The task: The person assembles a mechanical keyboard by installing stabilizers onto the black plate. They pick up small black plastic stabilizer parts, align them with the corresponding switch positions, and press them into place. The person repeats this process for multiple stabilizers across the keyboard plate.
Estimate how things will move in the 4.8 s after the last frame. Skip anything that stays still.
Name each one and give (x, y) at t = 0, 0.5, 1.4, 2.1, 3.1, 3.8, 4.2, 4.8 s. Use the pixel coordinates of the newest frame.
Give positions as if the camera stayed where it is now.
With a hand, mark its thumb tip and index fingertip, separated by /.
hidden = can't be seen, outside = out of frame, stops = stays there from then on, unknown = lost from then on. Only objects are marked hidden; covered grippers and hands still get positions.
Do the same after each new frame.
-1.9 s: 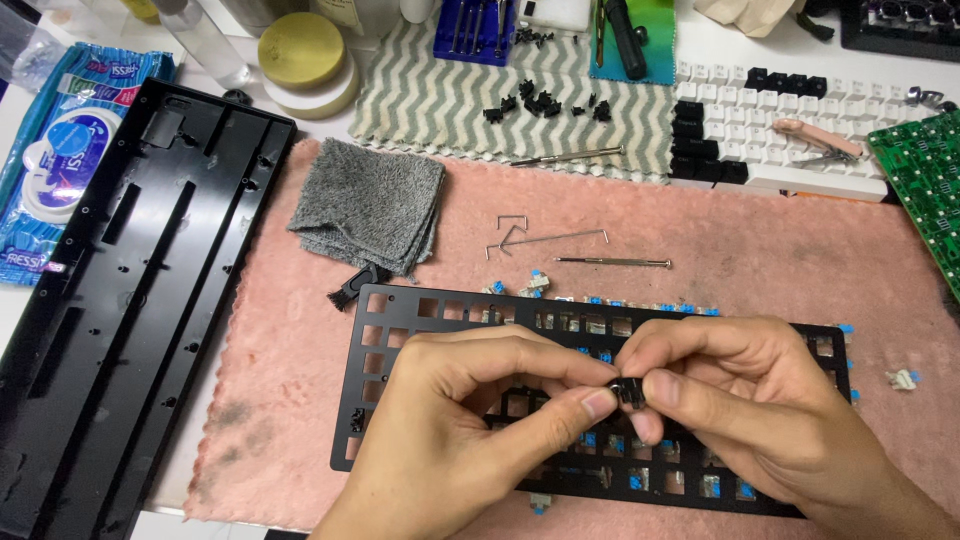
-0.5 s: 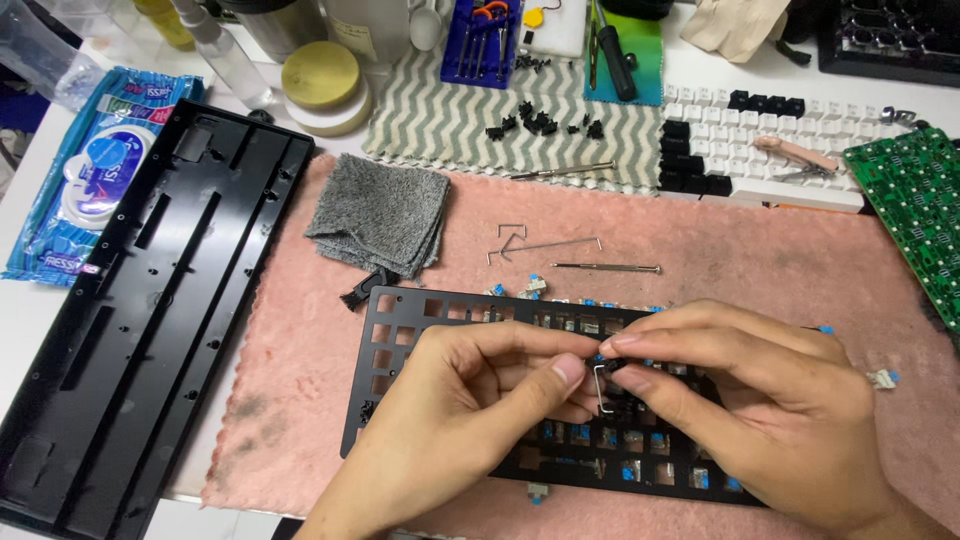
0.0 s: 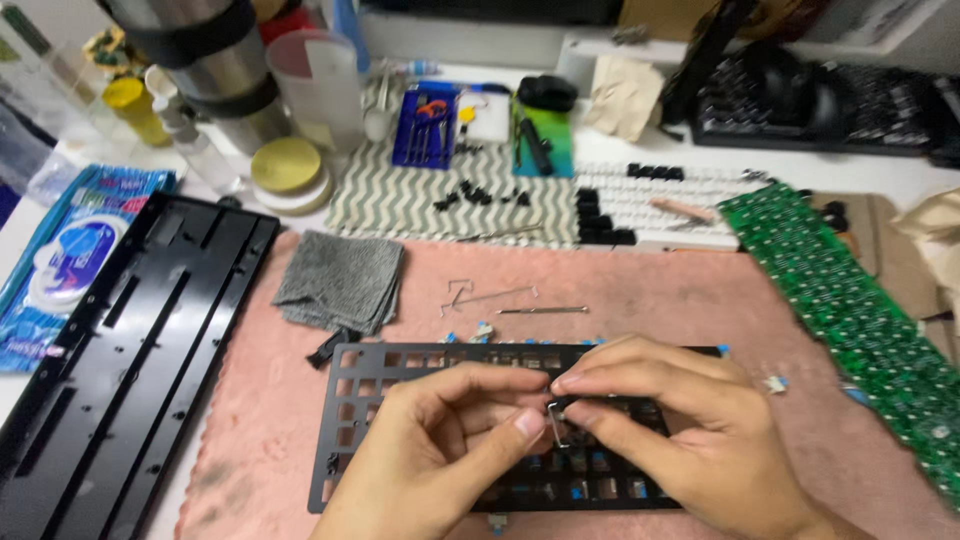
black stabilizer assembly with wire: (561, 422) (625, 469) (686, 462) (646, 475) (649, 472) hidden hidden hidden
left hand: (534, 424)/(547, 387) (576, 450)/(586, 420) outside outside/(624, 521) outside/(642, 513) outside/(637, 521) outside/(625, 497) (640, 533)/(628, 478)
right hand: (576, 411)/(563, 391) (645, 473)/(637, 446) (696, 456)/(686, 421) (661, 466)/(637, 423) (662, 462)/(648, 432) (660, 472)/(608, 465) outside/(590, 497) outside/(600, 504)

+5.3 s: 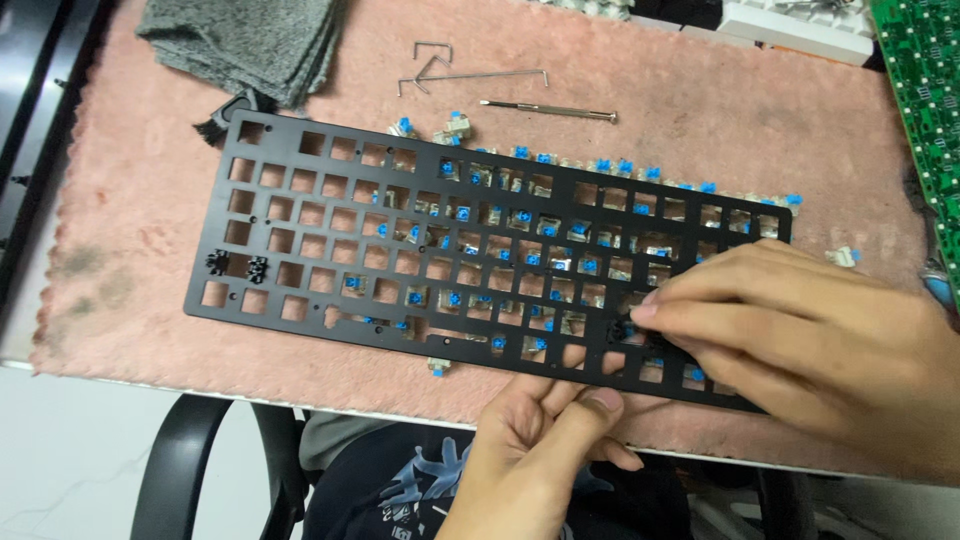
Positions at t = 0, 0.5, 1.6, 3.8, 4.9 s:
black keyboard switch plate: (492, 262) (486, 259) (473, 269) (505, 260) (505, 260)
left hand: (617, 396)/(620, 345) (612, 395)/(619, 338) (608, 365)/(638, 377) (523, 369)/(561, 297) (228, 5)/outside
right hand: (696, 355)/(636, 315) (679, 366)/(653, 331) (693, 398)/(660, 362) outside outside

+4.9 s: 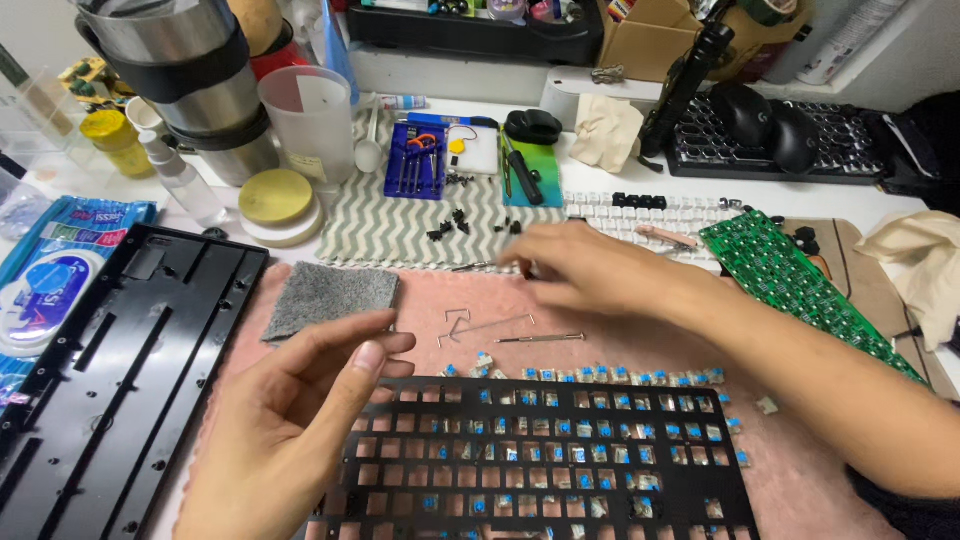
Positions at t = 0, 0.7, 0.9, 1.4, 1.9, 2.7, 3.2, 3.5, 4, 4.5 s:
black plastic stabilizer housing: (535, 272) (579, 318) (579, 318) (579, 318) (579, 318) (579, 328) (579, 320) (580, 326) hidden hidden
black plastic stabilizer housing: (546, 274) (589, 331) stops
small black stabilizer stem: hidden (515, 225) (509, 232) (549, 226) hidden hidden hidden hidden hidden hidden
left hand: (376, 353)/(396, 324) (385, 361)/(399, 326) (379, 356)/(395, 323) (429, 369)/(443, 338) (571, 349)/(565, 333) (574, 339)/(584, 325) (576, 330)/(591, 314) (577, 332)/(602, 320) (638, 358)/(639, 337) (619, 440)/(629, 406)
right hand: (529, 285)/(501, 267) (510, 238)/(506, 224) (510, 237)/(512, 237) (553, 230)/(541, 224) (599, 212)/(576, 207) (672, 334)/(651, 321) (687, 339)/(664, 334) (681, 348)/(655, 332) (691, 345)/(664, 336) (709, 401)/(682, 368)

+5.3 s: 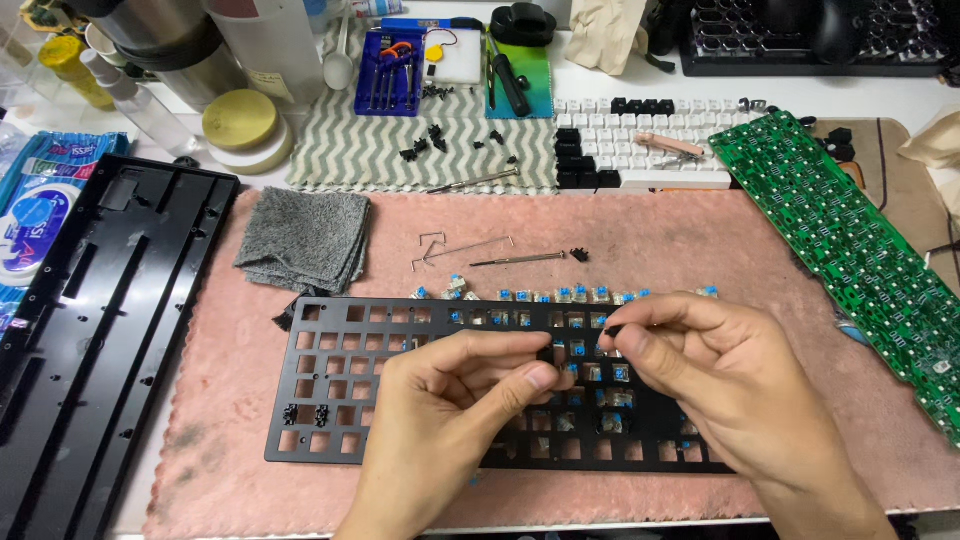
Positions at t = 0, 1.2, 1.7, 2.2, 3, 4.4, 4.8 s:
black plastic stabilizer housing: (546, 354) (568, 370) (580, 392) (579, 394) (559, 376) (517, 328) (534, 374)
small black stabilizer stem: (614, 330) (583, 373) (585, 392) (582, 394) (564, 376) (519, 330) (536, 375)
left hand: (549, 379)/(551, 345) (560, 393)/(574, 357) (573, 415)/(574, 373) (574, 415)/(576, 383) (566, 405)/(566, 365) (511, 344)/(531, 300) (525, 383)/(559, 359)
right hand: (627, 345)/(615, 323) (602, 381)/(590, 373) (608, 388)/(601, 379) (600, 394)/(603, 383) (595, 393)/(589, 367) (586, 252)/(581, 245) (606, 367)/(581, 349)

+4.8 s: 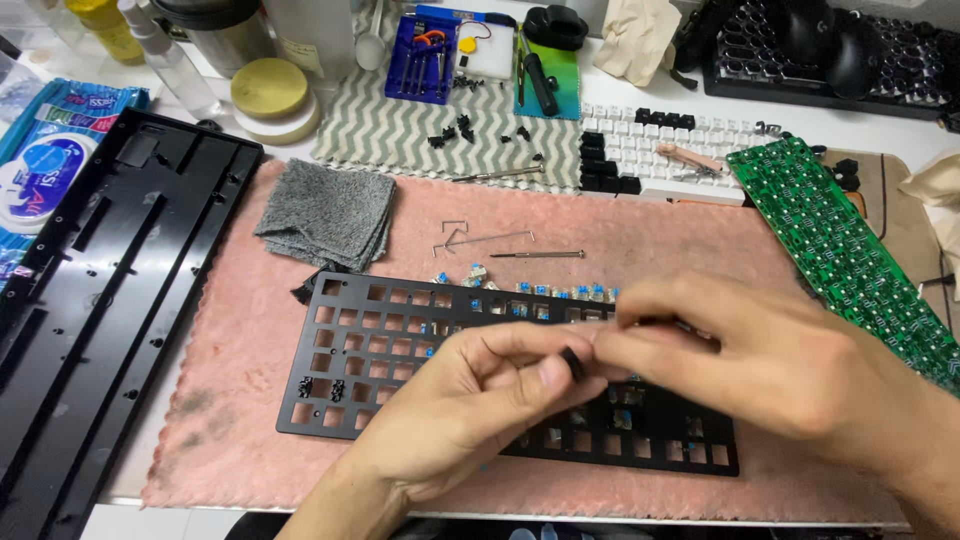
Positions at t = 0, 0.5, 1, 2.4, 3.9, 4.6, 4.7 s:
black plastic stabilizer housing: (571, 363) (594, 397) (591, 378) (586, 361) (612, 378) stops
black plastic stabilizer housing: hidden hidden hidden (667, 335) (630, 376) stops
small black stabilizer stem: (573, 364) (596, 399) (593, 380) (590, 363) hidden hidden hidden
left hand: (563, 371)/(595, 351) (584, 411)/(612, 384) (579, 390)/(603, 365) (566, 364)/(594, 344) (600, 392)/(619, 370) stops
right hand: (632, 364)/(607, 346) (703, 402)/(623, 373) (691, 403)/(625, 378) (663, 354)/(666, 316) (639, 397)/(647, 372) stops

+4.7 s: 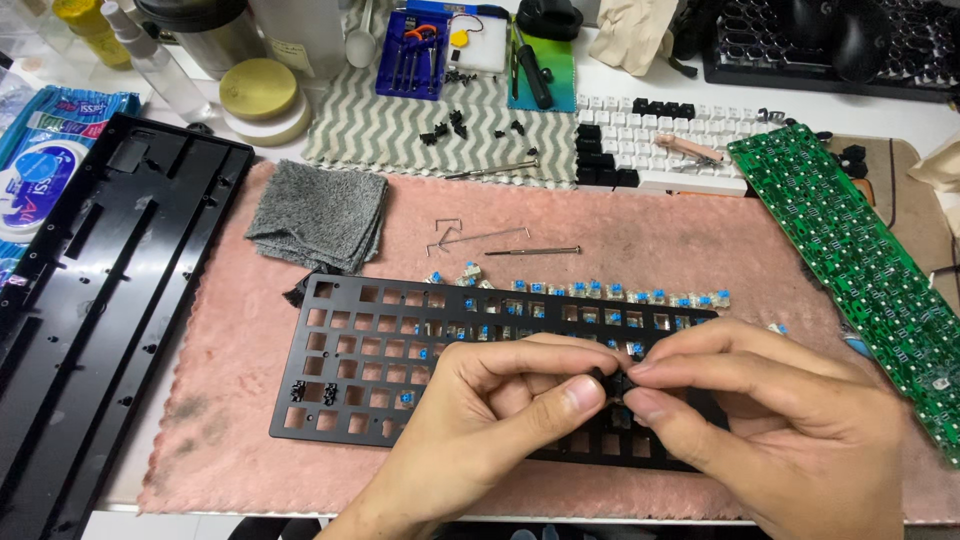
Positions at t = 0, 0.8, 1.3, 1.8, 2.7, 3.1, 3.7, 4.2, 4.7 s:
black plastic stabilizer housing: (605, 382) (598, 369) (604, 383) (607, 382) (610, 403) (594, 399) (475, 375) (403, 316) (419, 309)
black plastic stabilizer housing: (624, 381) (617, 365) (620, 373) (619, 384) (624, 406) (607, 402) (483, 375) (409, 319) (426, 312)
left hand: (591, 397)/(612, 372) (586, 385)/(607, 355) (596, 400)/(614, 372) (606, 411)/(594, 314) (610, 423)/(540, 312) (591, 418)/(522, 315) (484, 387)/(416, 293) (405, 330)/(293, 238) (420, 327)/(293, 240)
right hand: (631, 401)/(639, 375) (614, 401)/(645, 365) (623, 394)/(635, 377) (629, 411)/(635, 392) (642, 396)/(656, 382) (632, 391)/(639, 382) (514, 276)/(509, 268) (443, 244)/(440, 231) (463, 234)/(462, 227)

